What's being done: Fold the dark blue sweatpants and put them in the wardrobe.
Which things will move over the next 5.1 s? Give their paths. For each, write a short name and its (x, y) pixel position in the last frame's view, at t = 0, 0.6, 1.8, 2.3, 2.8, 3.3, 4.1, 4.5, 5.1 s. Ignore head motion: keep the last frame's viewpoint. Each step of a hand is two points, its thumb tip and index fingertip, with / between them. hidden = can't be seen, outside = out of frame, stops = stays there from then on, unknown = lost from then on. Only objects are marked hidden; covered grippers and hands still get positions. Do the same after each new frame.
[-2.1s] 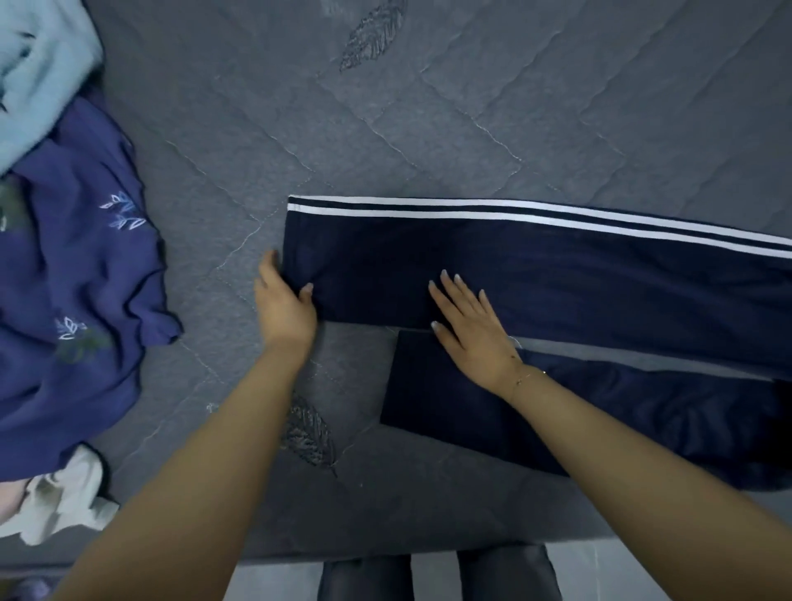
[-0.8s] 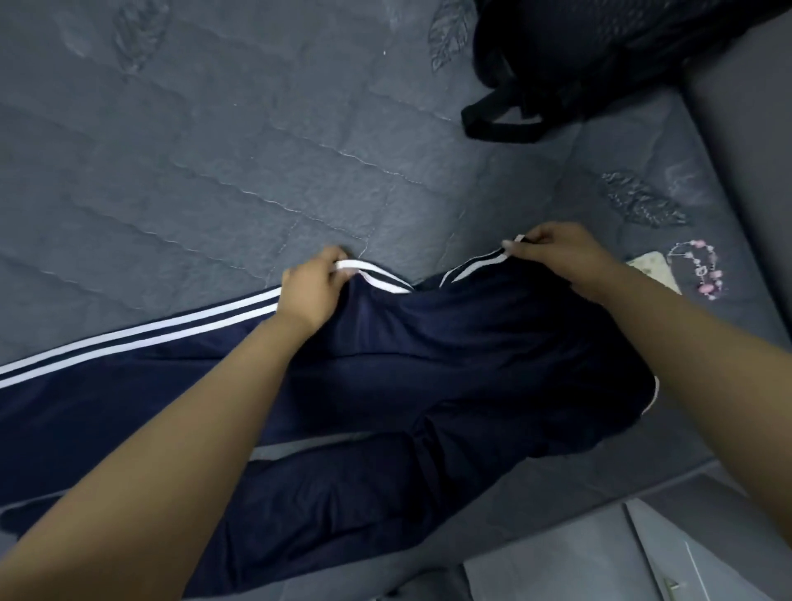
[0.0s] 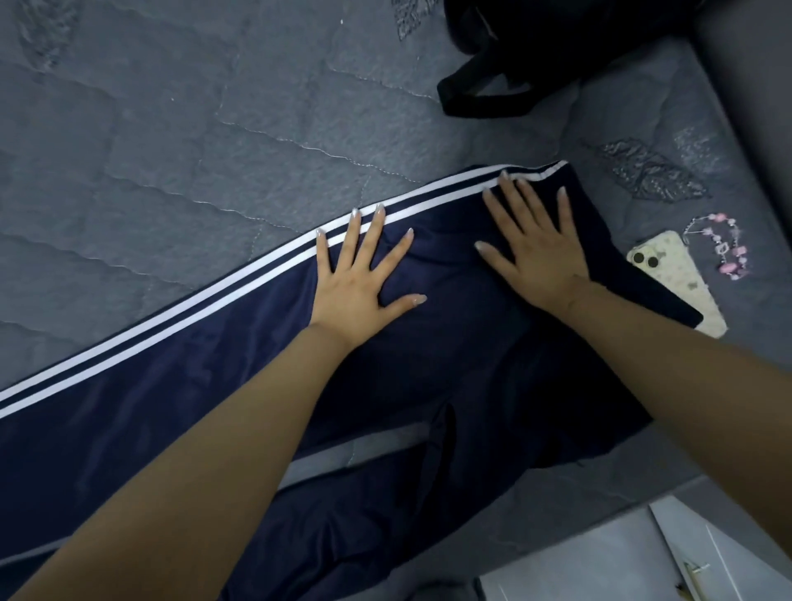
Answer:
dark blue sweatpants with white stripes: (334, 397) (276, 429) (369, 445) (251, 490) (234, 390) (245, 384) (182, 417) (216, 376) (186, 384)
left hand: (419, 294)/(406, 231) (455, 419)/(443, 373) (517, 522)/(519, 510) (359, 468)/(377, 511) (299, 266)/(304, 262) (239, 514)/(232, 514) outside (86, 563)/(47, 537) outside
right hand: (482, 244)/(491, 192) (543, 395)/(539, 351) (677, 392)/(647, 374) (649, 279)/(647, 285) (507, 172)/(487, 173) (383, 420)/(351, 399) (137, 483)/(156, 477) (126, 501)/(108, 476) (39, 527)/(32, 478)

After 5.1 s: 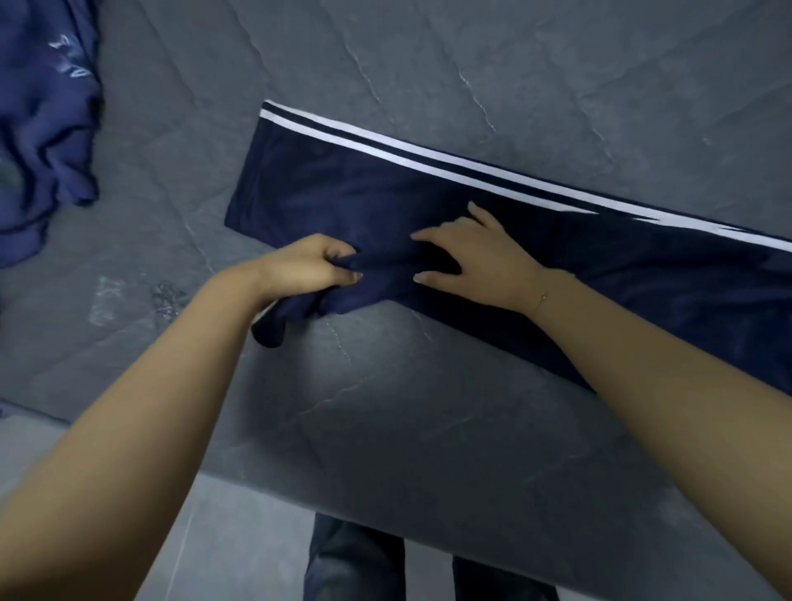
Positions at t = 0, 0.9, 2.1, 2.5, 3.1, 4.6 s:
dark blue sweatpants with white stripes: (569, 266) (494, 256) (507, 250) (553, 264) (696, 321) (697, 332)
left hand: (355, 279)/(341, 288) (251, 202)/(245, 197) (250, 164)/(242, 159) (294, 147)/(294, 136) (601, 332)/(597, 273) (596, 314)/(598, 281)
right hand: (417, 278)/(416, 235) (382, 262)/(387, 210) (422, 200)/(434, 165) (399, 292)/(405, 260) (697, 474)/(696, 467) (766, 455)/(720, 453)

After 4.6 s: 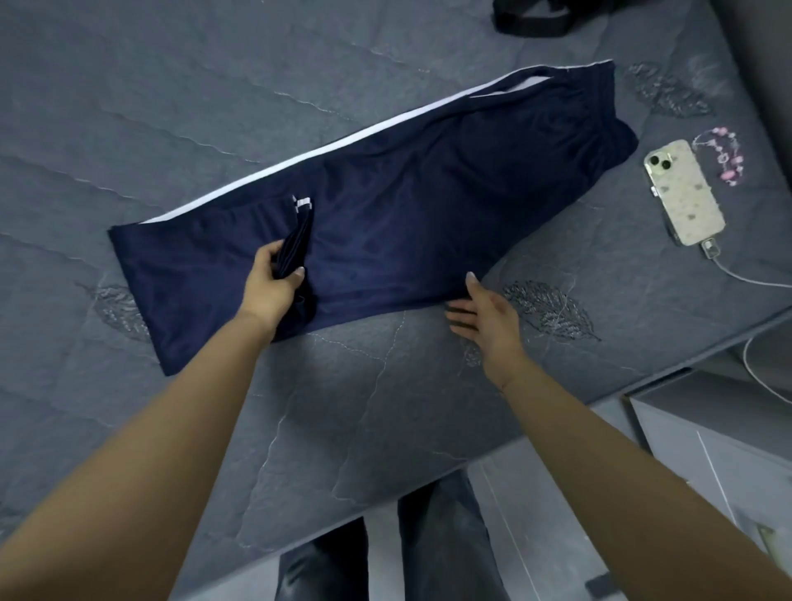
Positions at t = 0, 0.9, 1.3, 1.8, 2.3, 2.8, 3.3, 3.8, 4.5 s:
dark blue sweatpants with white stripes: (384, 223) (365, 176) (416, 167) (466, 154) (501, 141) outside hidden hidden (341, 439)
left hand: (302, 268)/(289, 243) (428, 170)/(424, 148) (397, 229)/(396, 195) (441, 206)/(437, 167) (533, 24)/(507, 19) outside unknown
right hand: (467, 273)/(459, 292) (488, 172)/(450, 195) (487, 167)/(489, 157) (603, 152)/(602, 157) (643, 45)/(603, 69) unknown

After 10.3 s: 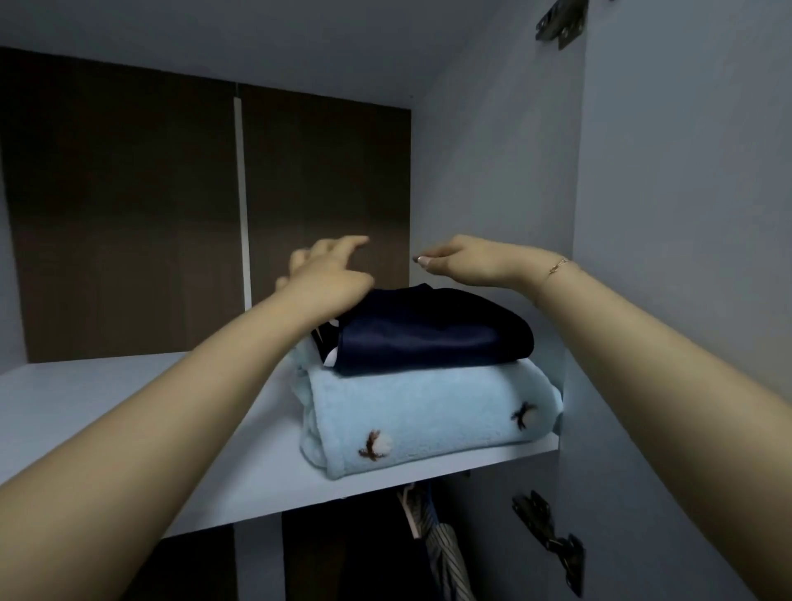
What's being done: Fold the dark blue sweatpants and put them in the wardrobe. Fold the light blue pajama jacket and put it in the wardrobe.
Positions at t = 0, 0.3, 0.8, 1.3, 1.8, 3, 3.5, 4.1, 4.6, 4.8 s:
dark blue sweatpants with white stripes: (427, 328) (410, 346) (406, 345) (438, 313) (438, 313) hidden hidden hidden hidden hidden
left hand: (363, 277)/(363, 230) (374, 328)/(352, 320) (391, 321)/(392, 331) outside unknown
right hand: (417, 259)/(414, 259) (394, 327)/(390, 320) (398, 322)/(393, 320) outside/(523, 585) unknown

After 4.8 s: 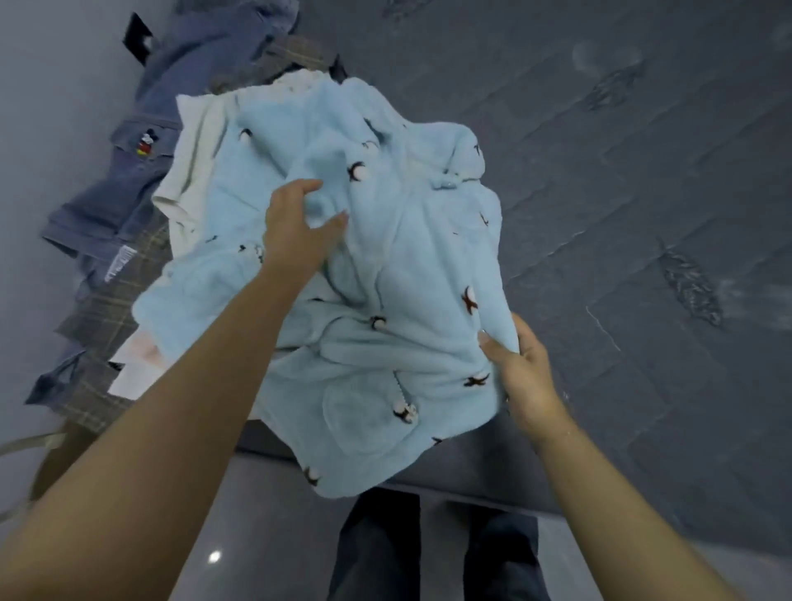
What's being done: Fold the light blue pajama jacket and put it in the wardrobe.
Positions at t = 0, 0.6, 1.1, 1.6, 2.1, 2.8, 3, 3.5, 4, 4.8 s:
light blue fleece pajama jacket: (365, 279) (520, 382) (509, 375) (515, 401) (526, 398) (527, 397) (529, 396) outside hidden hidden
left hand: (344, 210)/(315, 182) (544, 382)/(535, 390) (539, 272)/(467, 260) (514, 331)/(511, 336) (538, 273)/(530, 299) (528, 319)/(511, 329) (517, 290)/(513, 306) outside unknown
right hand: (480, 332)/(482, 308) (639, 464)/(637, 441) (615, 313)/(618, 301) (612, 390)/(613, 383) (653, 300)/(623, 317) (654, 355)/(628, 347) (652, 322)/(610, 327) outside unknown

